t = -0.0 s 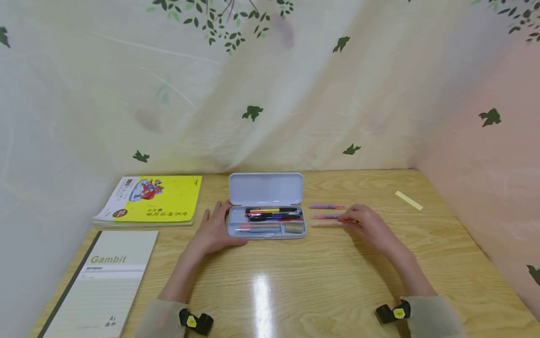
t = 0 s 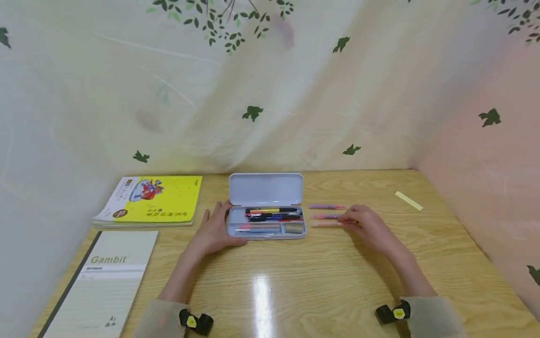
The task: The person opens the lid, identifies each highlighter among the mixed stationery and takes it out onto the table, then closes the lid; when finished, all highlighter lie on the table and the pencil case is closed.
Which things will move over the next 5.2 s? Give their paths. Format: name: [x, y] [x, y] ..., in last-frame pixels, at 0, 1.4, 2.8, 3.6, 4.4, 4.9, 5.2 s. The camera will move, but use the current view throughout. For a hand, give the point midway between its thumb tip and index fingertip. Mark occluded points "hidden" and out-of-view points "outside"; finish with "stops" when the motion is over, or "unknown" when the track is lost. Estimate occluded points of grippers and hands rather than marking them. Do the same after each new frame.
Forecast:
right hand: [342, 225] [342, 226] [339, 220] [266, 221] [261, 233] stops

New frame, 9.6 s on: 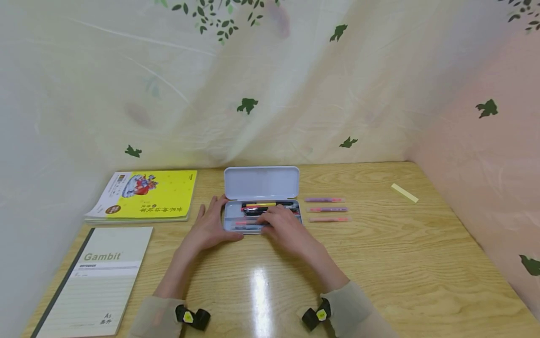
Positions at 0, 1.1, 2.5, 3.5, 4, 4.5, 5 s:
light blue highlighter: [255, 223] [270, 223] [332, 226] [333, 228] stops
right hand: [260, 226] [281, 222] [338, 226] [339, 228] [339, 227] [340, 227] [319, 215]

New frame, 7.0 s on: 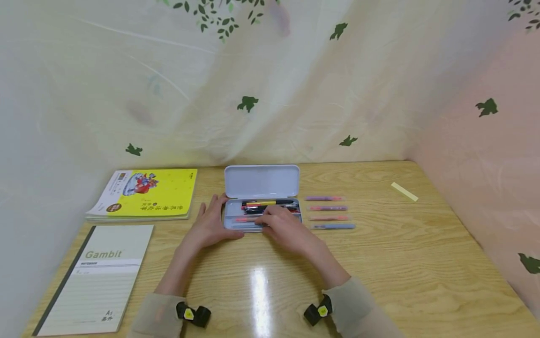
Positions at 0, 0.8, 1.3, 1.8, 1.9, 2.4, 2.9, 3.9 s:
blue highlighter with printed barrel: [252, 225] [253, 224] [254, 224] [259, 220] [266, 220] [299, 223] [328, 226] [331, 233]
right hand: [260, 227] [261, 227] [263, 226] [269, 221] [273, 220] [309, 224] [337, 225] [341, 233]

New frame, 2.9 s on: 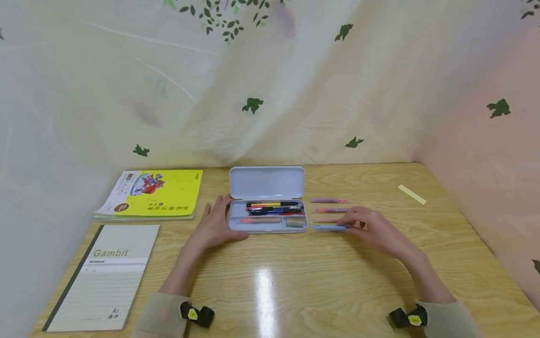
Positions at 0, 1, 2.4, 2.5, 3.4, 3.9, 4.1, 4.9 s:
blue highlighter with printed barrel: [332, 228] [337, 236] [337, 237] stops
right hand: [342, 228] [346, 236] [347, 237] [346, 237] [347, 237] [347, 238] [347, 238] [331, 229]

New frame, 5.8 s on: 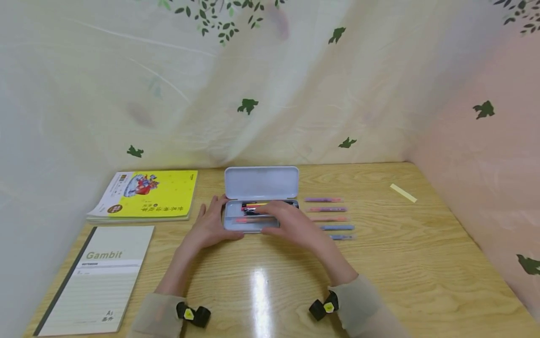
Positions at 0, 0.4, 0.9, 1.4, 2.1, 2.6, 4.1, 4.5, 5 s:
grey highlighter with coral tip: [255, 221] [255, 221] [254, 222] [254, 223] [255, 228] [255, 227] [294, 222] [325, 233] [330, 244]
right hand: [259, 222] [263, 226] [263, 227] [264, 226] [265, 228] [266, 228] [305, 224] [336, 235] [342, 244]

